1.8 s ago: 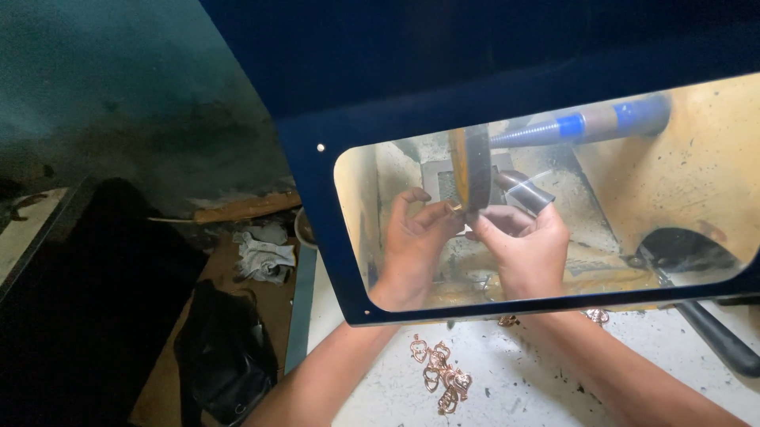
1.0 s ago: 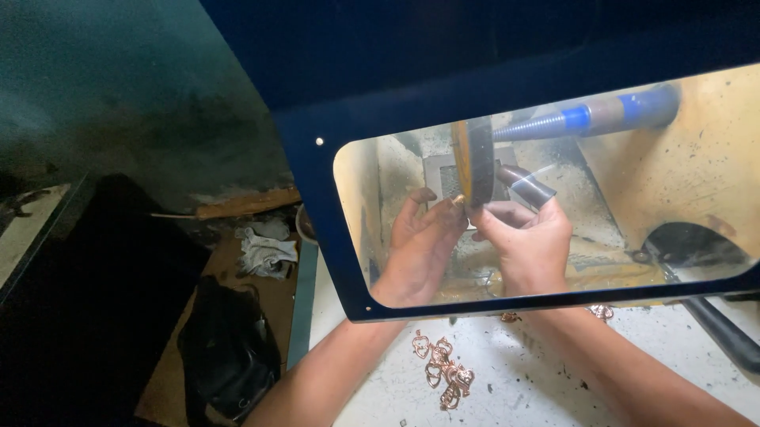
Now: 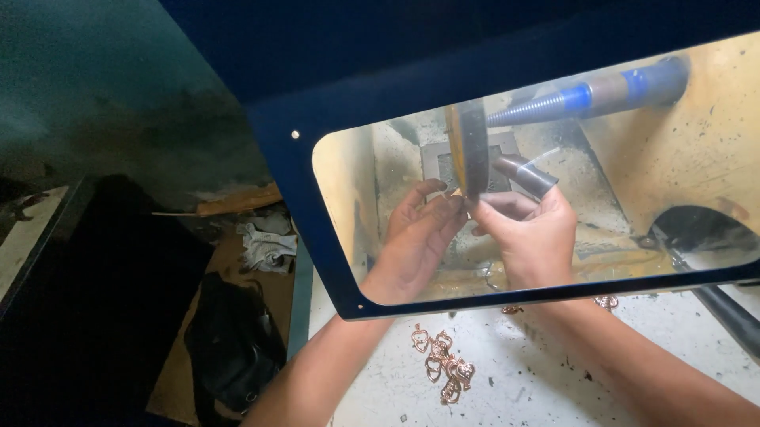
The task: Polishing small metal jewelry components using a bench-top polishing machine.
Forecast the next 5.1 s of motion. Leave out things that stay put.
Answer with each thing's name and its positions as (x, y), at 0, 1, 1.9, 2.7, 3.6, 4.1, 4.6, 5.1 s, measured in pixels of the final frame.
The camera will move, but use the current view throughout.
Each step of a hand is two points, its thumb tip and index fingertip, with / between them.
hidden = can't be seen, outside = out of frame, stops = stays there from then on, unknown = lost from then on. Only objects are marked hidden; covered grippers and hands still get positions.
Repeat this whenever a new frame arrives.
left hand: (456, 205)/(445, 183) (457, 211)/(442, 192) (455, 203)/(440, 180) (454, 210)/(442, 194) (461, 200)/(451, 186) (456, 192)/(445, 186) (444, 189)/(437, 185) (445, 197)/(437, 194)
right hand: (459, 198)/(498, 165) (461, 214)/(501, 167) (457, 204)/(497, 170) (464, 220)/(465, 229) (468, 204)/(472, 219) (467, 196)/(477, 219) (454, 200)/(467, 217) (451, 212)/(460, 234)

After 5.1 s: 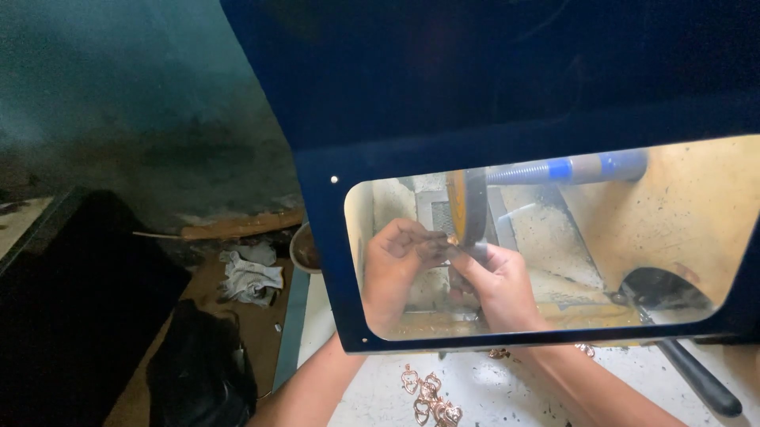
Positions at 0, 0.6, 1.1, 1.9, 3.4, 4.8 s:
small rose-gold jewelry piece: (452, 241) (458, 249) (461, 250) (455, 250) (449, 244) (454, 258)
left hand: (439, 238)/(432, 235) (454, 244)/(439, 239) (447, 250)/(439, 242) (450, 247)/(439, 242) (448, 244)/(437, 242) (456, 265)/(458, 257)
right hand: (444, 252)/(451, 274) (463, 252)/(456, 259) (453, 257)/(462, 292) (457, 249)/(469, 279) (450, 244)/(454, 273) (460, 267)/(480, 285)

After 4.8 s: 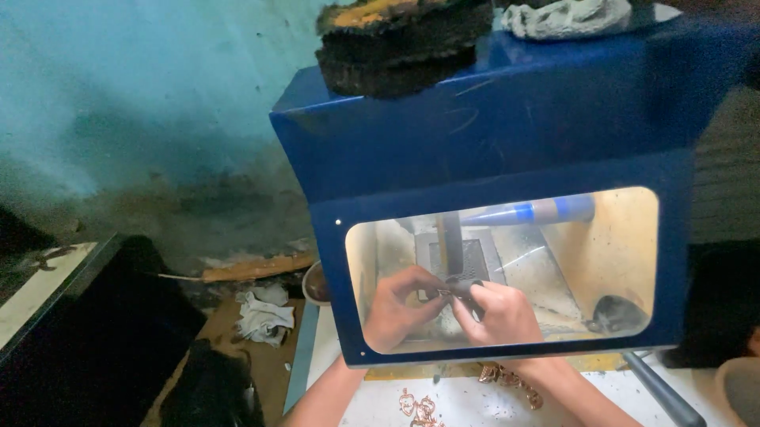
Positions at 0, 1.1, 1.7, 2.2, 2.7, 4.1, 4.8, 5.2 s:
right hand: (454, 301)/(473, 317) (457, 287)/(456, 302) (462, 288)/(463, 305) (455, 294)/(466, 316) (454, 298)/(455, 310) (453, 283)/(454, 297) stops

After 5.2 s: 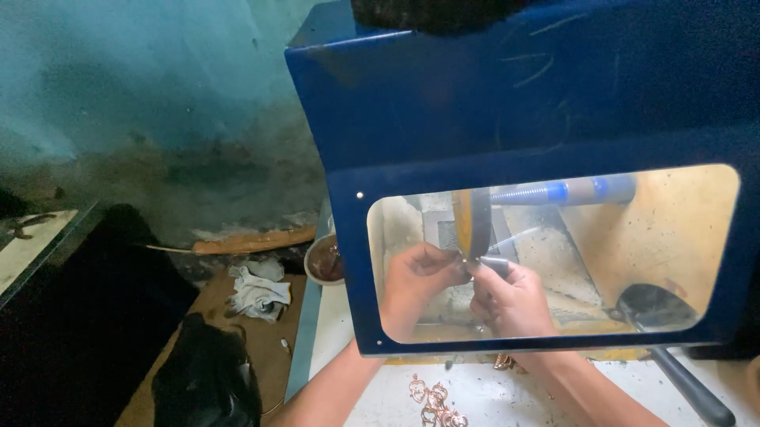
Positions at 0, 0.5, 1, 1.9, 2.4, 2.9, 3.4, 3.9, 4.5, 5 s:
left hand: (469, 263)/(461, 259) (466, 261)/(458, 261) (466, 270)/(461, 267) (462, 279)/(462, 265) (461, 272)/(461, 264) (461, 265)/(462, 266) (462, 266)/(466, 265) (461, 265)/(458, 252) (459, 259)/(458, 247) (464, 273)/(456, 259)
right hand: (467, 261)/(470, 279) (464, 258)/(461, 275) (470, 271)/(457, 275) (454, 277)/(455, 289) (458, 285)/(478, 293) (467, 273)/(490, 300) (465, 275)/(482, 301) (462, 259)/(476, 293) (460, 255)/(480, 283) (463, 272)/(480, 302)

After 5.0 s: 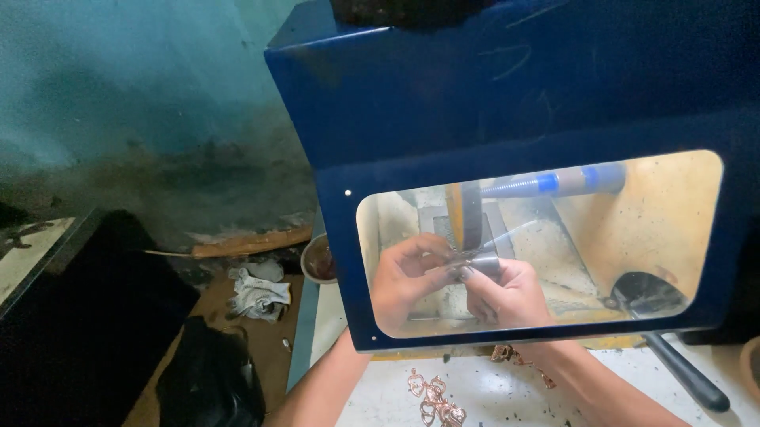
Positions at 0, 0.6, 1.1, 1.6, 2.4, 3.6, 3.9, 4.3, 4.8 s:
right hand: (458, 267)/(475, 297) (456, 253)/(471, 277) (456, 252)/(473, 273) (463, 269)/(472, 296) (458, 255)/(474, 286) (458, 269)/(467, 298) (460, 271)/(462, 293) (459, 270)/(459, 273) (458, 268)/(485, 233)

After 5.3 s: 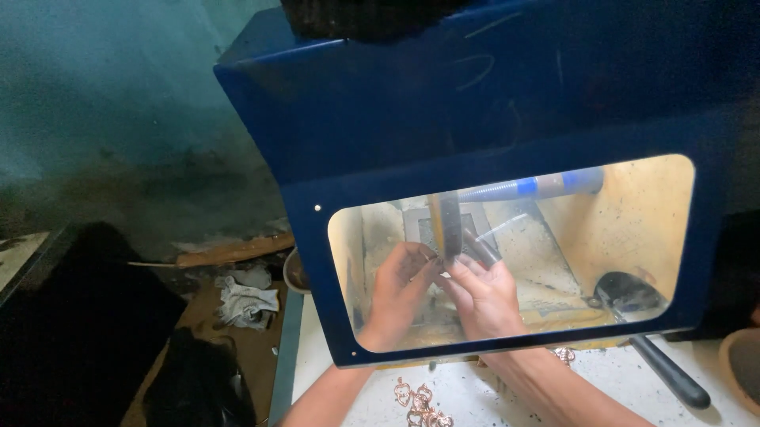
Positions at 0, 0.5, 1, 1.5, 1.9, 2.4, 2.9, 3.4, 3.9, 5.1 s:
small rose-gold jewelry piece: (442, 264) (444, 264) (443, 264) (451, 284) (452, 276) (447, 269) (440, 266) (446, 265) (443, 265) hidden
left hand: (437, 260)/(435, 256) (440, 261)/(438, 256) (439, 270)/(438, 265) (445, 287)/(446, 279) (447, 279)/(449, 273) (440, 272)/(444, 269) (435, 265)/(435, 259) (439, 264)/(433, 266) (440, 261)/(426, 263) (454, 290)/(448, 267)
right hand: (445, 257)/(463, 233) (448, 263)/(470, 238) (445, 271)/(459, 237) (451, 281)/(459, 233) (447, 278)/(474, 222) (451, 276)/(474, 224) (451, 279)/(455, 253) (451, 267)/(445, 276) (454, 265)/(446, 265) (487, 306)/(475, 294)

